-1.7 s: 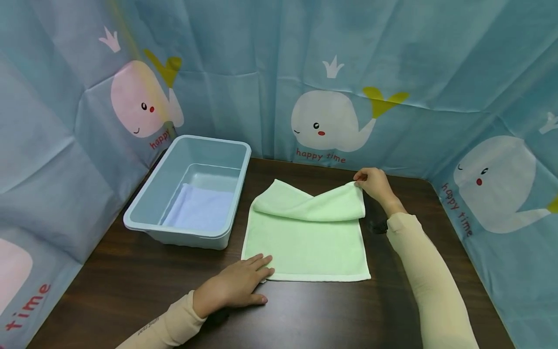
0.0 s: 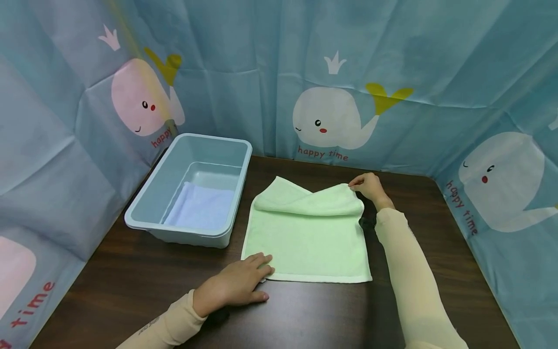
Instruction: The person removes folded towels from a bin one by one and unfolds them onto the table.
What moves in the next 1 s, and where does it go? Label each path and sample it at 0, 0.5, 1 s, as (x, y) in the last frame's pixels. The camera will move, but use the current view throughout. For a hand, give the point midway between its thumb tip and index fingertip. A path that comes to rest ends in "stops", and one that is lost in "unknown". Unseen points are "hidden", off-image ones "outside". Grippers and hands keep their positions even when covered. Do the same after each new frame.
right hand: (346, 187) (319, 171) (273, 175)

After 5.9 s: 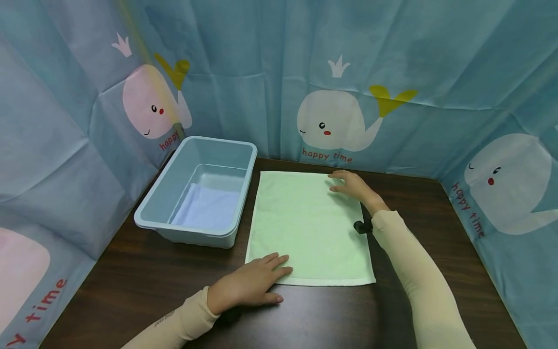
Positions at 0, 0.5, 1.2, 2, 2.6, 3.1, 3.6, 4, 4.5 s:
left hand: (282, 287) (280, 263) (291, 202) (282, 191) unknown
right hand: (325, 183) (328, 202) (345, 251) (344, 268) (341, 270) (347, 224) (340, 191) (340, 189) (339, 186)

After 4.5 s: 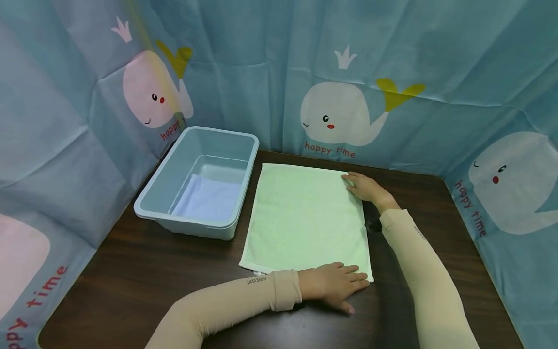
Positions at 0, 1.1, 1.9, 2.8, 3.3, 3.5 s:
left hand: (359, 302) (283, 265) (279, 264) (284, 249) (266, 234) (243, 220)
right hand: (341, 182) (270, 183) (271, 181) (295, 189) (280, 180) (264, 175)

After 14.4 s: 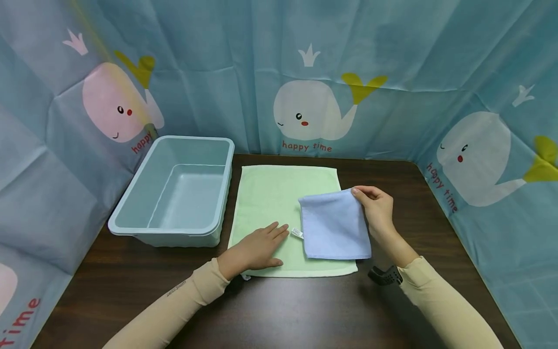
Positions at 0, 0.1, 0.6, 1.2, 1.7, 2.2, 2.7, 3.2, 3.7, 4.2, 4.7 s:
right hand: (349, 189) (350, 190) (350, 196) (349, 198) (332, 206) (303, 247) (305, 252) (304, 251) (308, 248) (320, 236) (332, 228)

